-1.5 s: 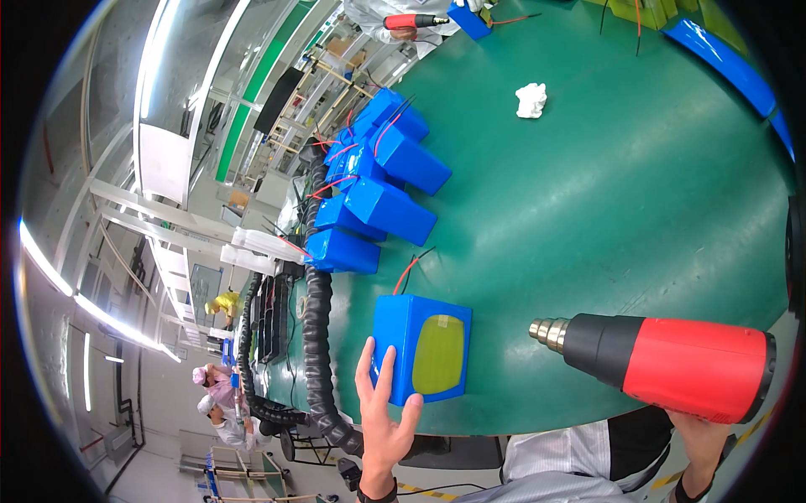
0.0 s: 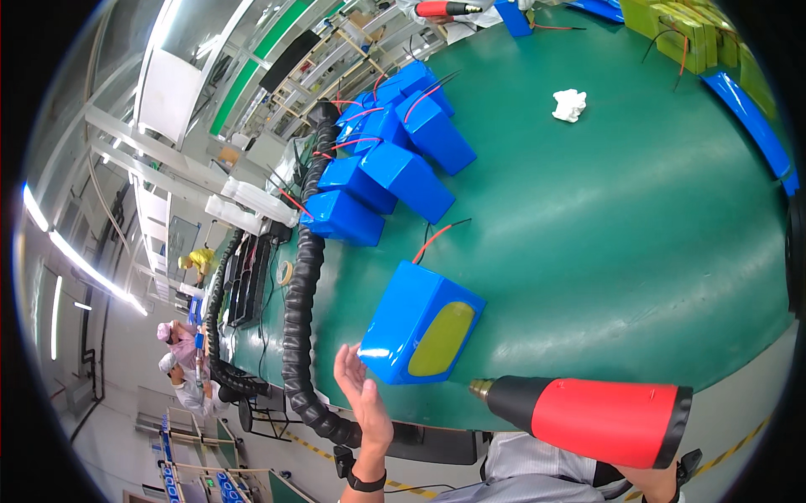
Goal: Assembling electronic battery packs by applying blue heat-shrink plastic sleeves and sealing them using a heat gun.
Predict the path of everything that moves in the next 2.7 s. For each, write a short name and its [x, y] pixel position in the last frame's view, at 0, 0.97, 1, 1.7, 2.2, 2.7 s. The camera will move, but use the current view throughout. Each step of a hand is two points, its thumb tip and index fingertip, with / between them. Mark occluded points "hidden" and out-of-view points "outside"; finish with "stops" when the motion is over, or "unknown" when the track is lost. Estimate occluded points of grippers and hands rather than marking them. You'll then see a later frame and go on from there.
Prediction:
red and black heat gun: [592, 417] [693, 363] [695, 364] [702, 345] [706, 343] [637, 354]
blue-wrapped battery pack with yellow patch: [422, 327] [427, 321] [424, 323] [441, 319] [436, 320] [433, 320]
left hand: [368, 380]/[341, 344] [445, 366]/[411, 345] [439, 370]/[406, 347] [427, 331]/[399, 274] [426, 326]/[398, 267] [381, 276]/[399, 257]
right hand: [606, 452]/[625, 415] [694, 408]/[703, 398] [693, 409]/[703, 399] [707, 389]/[724, 373] [707, 391]/[724, 372] [638, 401]/[666, 361]

